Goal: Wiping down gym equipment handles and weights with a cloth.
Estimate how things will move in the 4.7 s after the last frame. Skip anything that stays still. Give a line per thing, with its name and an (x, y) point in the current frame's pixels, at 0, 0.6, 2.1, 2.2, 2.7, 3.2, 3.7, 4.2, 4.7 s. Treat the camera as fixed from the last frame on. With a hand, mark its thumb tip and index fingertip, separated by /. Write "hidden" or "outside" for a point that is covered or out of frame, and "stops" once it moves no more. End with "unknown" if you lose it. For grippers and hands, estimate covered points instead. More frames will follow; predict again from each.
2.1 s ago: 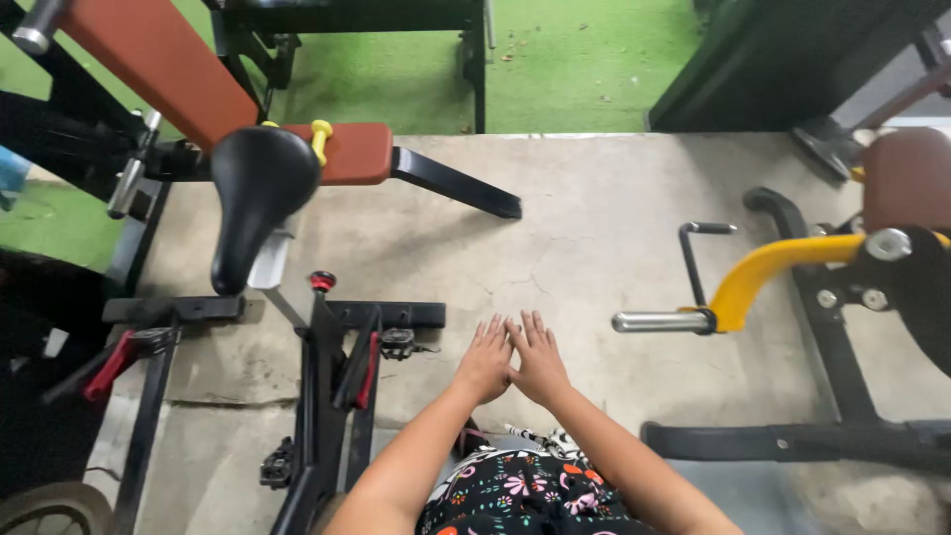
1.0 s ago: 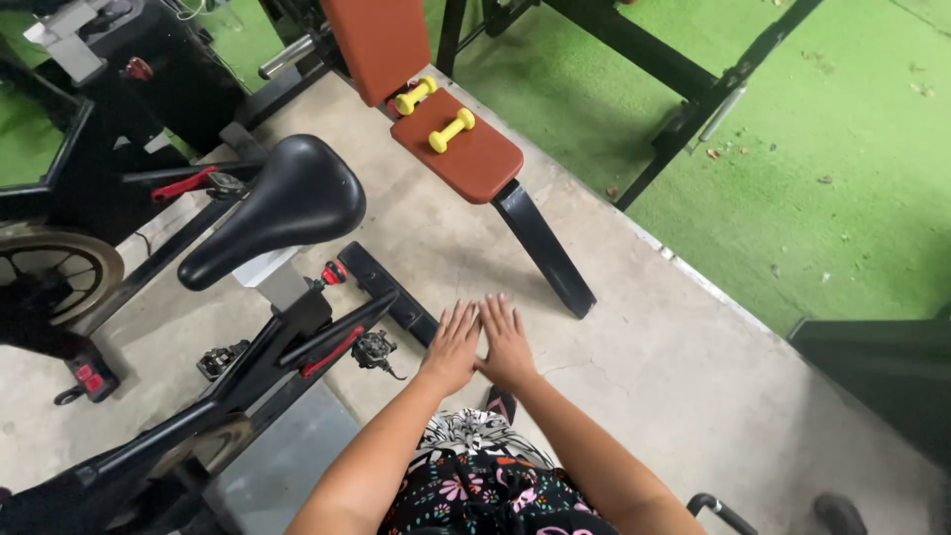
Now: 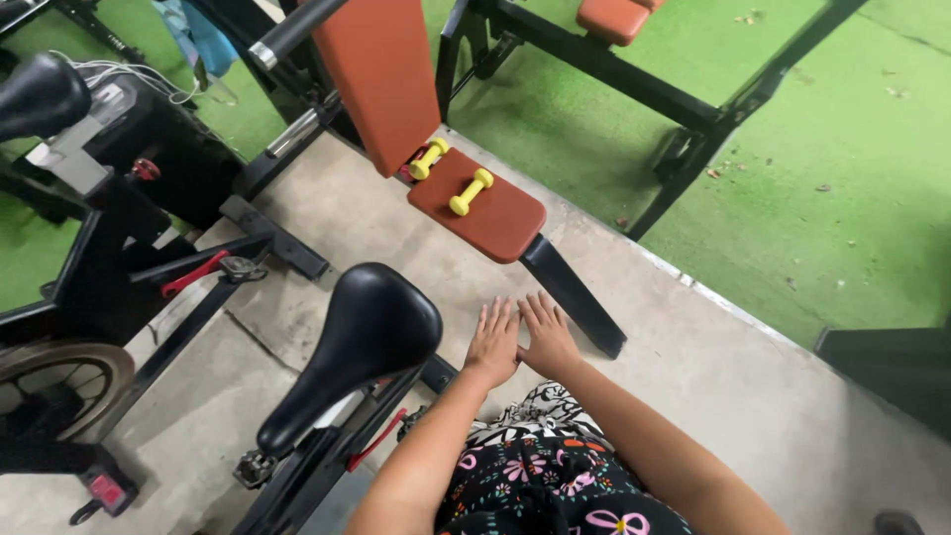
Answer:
small yellow dumbbell: (471, 192) (471, 192) (503, 239) (511, 250) (497, 302) (503, 459) (479, 504) (419, 486) outside
left hand: (516, 352)/(516, 308) (488, 286)/(463, 251) (486, 272)/(474, 280) (486, 282)/(480, 290) (481, 300)/(499, 295) (480, 461)/(497, 439) (454, 513)/(470, 484) (393, 495)/(411, 480) outside
right hand: (514, 348)/(522, 299) (488, 266)/(469, 242) (504, 244)/(504, 243) (509, 256)/(509, 250) (490, 301)/(494, 308) (501, 456)/(508, 459) (476, 498)/(487, 499) (420, 478)/(421, 491) outside

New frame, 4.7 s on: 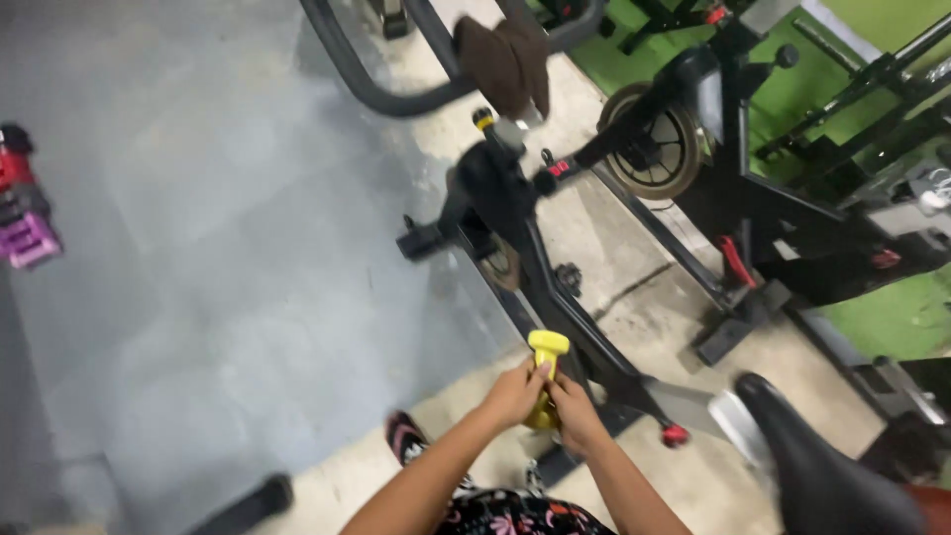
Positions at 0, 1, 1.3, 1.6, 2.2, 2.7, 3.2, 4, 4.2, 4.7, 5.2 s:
small yellow dumbbell: (544, 379) (427, 123) (450, 48) (447, 39) (434, 29) (433, 34) (432, 45) (433, 44) (430, 45) (425, 52) (430, 45)
dark brown cloth: (504, 65) (504, 65) (504, 65) (504, 65) (509, 72) (488, 51) (487, 100) (483, 55) (485, 63) (476, 94) (495, 91)
left hand: (547, 365)/(541, 368) (424, 165)/(413, 91) (449, 85)/(436, 17) (446, 74)/(436, 18) (428, 55)/(428, 17) (434, 49)/(433, 21) (434, 55)/(429, 35) (432, 65)/(422, 41) (431, 66)/(421, 41) (432, 62)/(419, 39) (436, 55)/(419, 40)
right hand: (547, 376)/(535, 372) (431, 135)/(430, 138) (449, 61)/(447, 73) (444, 45)/(451, 75) (461, 48)/(481, 19) outside (440, 17)/(451, 28) (440, 12)/outside (440, 17)/outside (443, 10)/(462, 29) (464, 15)/(459, 41)

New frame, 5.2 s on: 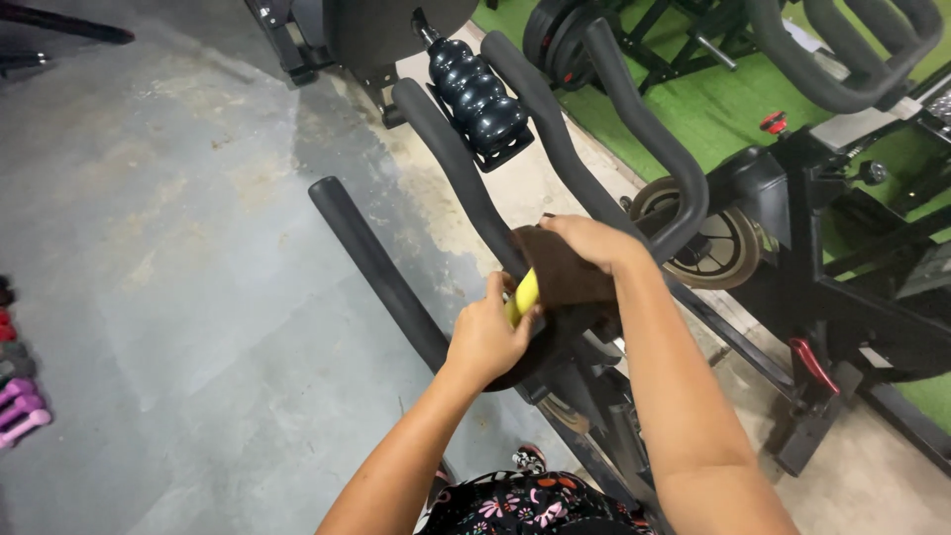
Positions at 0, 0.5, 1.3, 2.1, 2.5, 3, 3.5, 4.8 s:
small yellow dumbbell: (526, 293) (530, 287) hidden (528, 295) (533, 292) (538, 300) (546, 300) (537, 293)
dark brown cloth: (571, 273) (575, 279) (592, 296) (568, 279) (576, 274) (584, 273) (627, 276) (557, 331)
left hand: (536, 308)/(509, 284) (534, 310)/(509, 285) (515, 296)/(509, 284) (524, 298)/(511, 289) (516, 286)/(509, 281) (555, 356)/(537, 275) (562, 363)/(543, 285) (535, 349)/(514, 260)
right hand: (544, 220)/(534, 240) (581, 229)/(583, 220) (520, 247)/(544, 239) (532, 223)/(533, 241) (576, 205)/(571, 220) (605, 200)/(587, 209) (719, 243)/(693, 228) (531, 334)/(523, 326)

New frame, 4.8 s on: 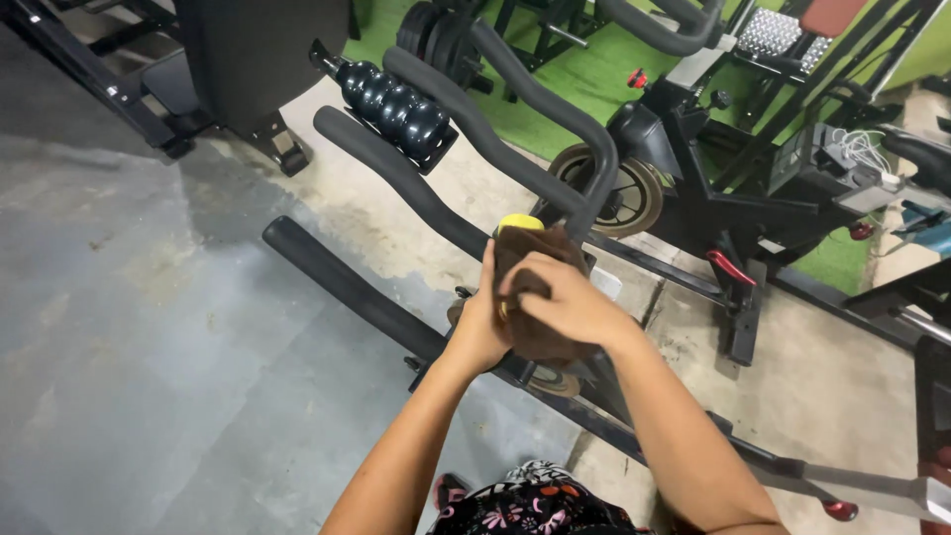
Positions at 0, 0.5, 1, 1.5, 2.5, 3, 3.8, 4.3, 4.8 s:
small yellow dumbbell: (511, 265) (516, 291) (521, 268) (526, 270) (515, 271) (533, 280) stops
dark brown cloth: (542, 290) (545, 296) (556, 281) (589, 327) (536, 362) (555, 351) (567, 342) (574, 273) (558, 357)
left hand: (526, 315)/(481, 242) (542, 327)/(474, 239) (545, 310)/(501, 243) (550, 306)/(506, 246) (530, 298)/(496, 250) (516, 290)/(522, 268) (555, 327)/(549, 282) (531, 304)/(524, 281) (520, 299)/(514, 261)
right hand: (524, 297)/(514, 293) (502, 257)/(496, 241) (523, 269)/(529, 255) (560, 285)/(559, 279) (524, 325)/(533, 286) (523, 337)/(536, 299) (573, 301)/(588, 252) (535, 273)/(538, 246) (551, 313)/(551, 298)

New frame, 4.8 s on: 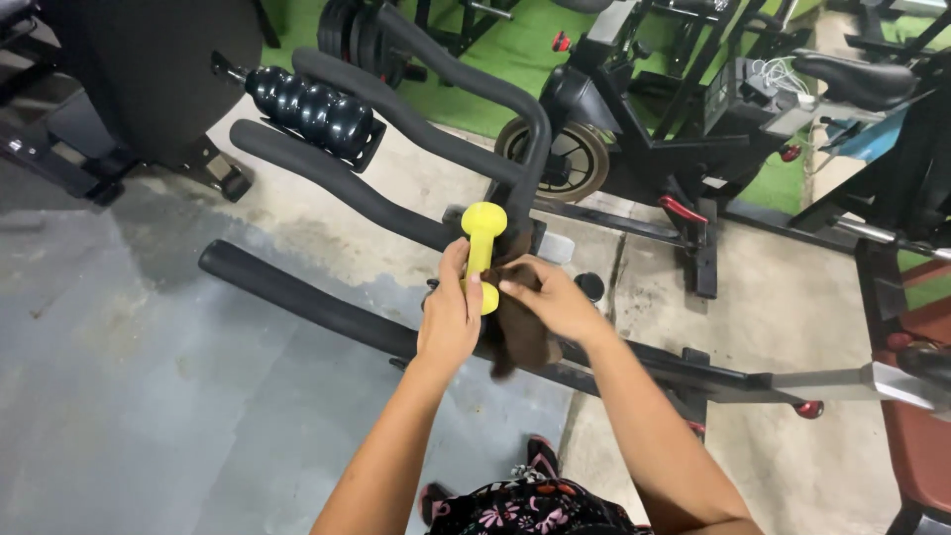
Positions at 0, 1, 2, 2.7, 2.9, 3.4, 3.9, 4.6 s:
small yellow dumbbell: (480, 257) (477, 261) (473, 258) (479, 264) (482, 261) (480, 260) (494, 258) (529, 252)
dark brown cloth: (522, 324) (511, 277) (481, 311) (497, 324) (493, 334) (505, 316) (514, 327) (539, 344)
left hand: (471, 275)/(459, 239) (461, 273)/(464, 252) (440, 259)/(482, 260) (469, 275)/(483, 257) (472, 273)/(489, 255) (472, 256)/(479, 251) (471, 267)/(488, 239) (516, 263)/(537, 235)
right hand: (507, 283)/(504, 269) (487, 240)/(495, 226) (463, 315)/(464, 282) (496, 251)/(496, 248) (500, 252)/(497, 248) (472, 321)/(486, 268) (498, 320)/(509, 281) (568, 276)/(542, 260)

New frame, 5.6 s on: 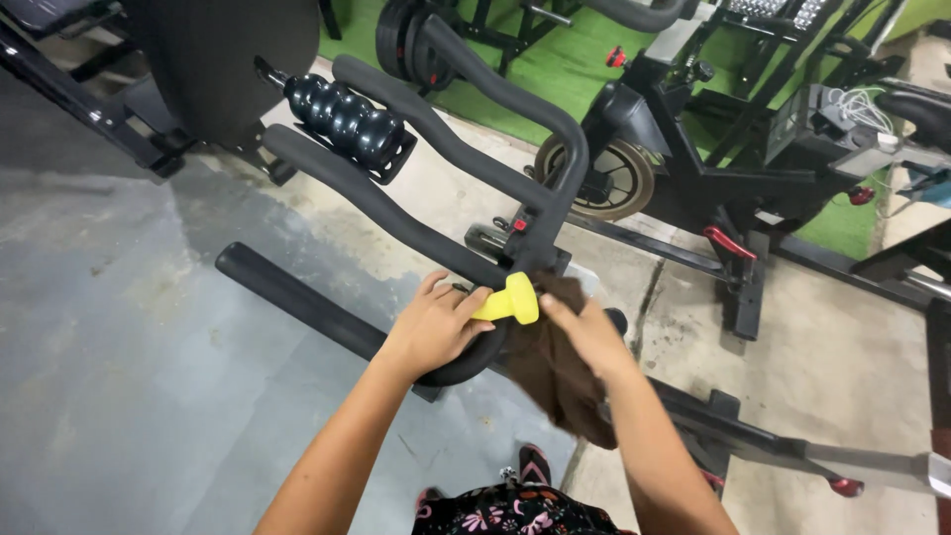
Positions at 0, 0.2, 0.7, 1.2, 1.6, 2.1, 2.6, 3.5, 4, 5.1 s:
small yellow dumbbell: (492, 305) (493, 308) (486, 311) (488, 309) (488, 306) (488, 307) (475, 320) (456, 362) (362, 485) outside
dark brown cloth: (557, 361) (587, 329) (522, 298) (528, 302) (557, 256) (533, 246) (536, 259) (536, 259) (536, 259) hidden
left hand: (490, 326)/(487, 290) (494, 328)/(487, 293) (492, 332)/(482, 298) (493, 332)/(482, 295) (493, 329)/(483, 293) (492, 329)/(481, 298) (491, 331)/(473, 315) (477, 378)/(471, 386) (358, 515)/(280, 471) outside
right hand: (546, 294)/(543, 284) (595, 273)/(600, 257) (490, 265)/(506, 262) (506, 232)/(515, 238) (569, 201)/(604, 196) (469, 229)/(478, 227) (466, 295)/(462, 288) (509, 394)/(482, 352) (386, 490)/(371, 461) outside

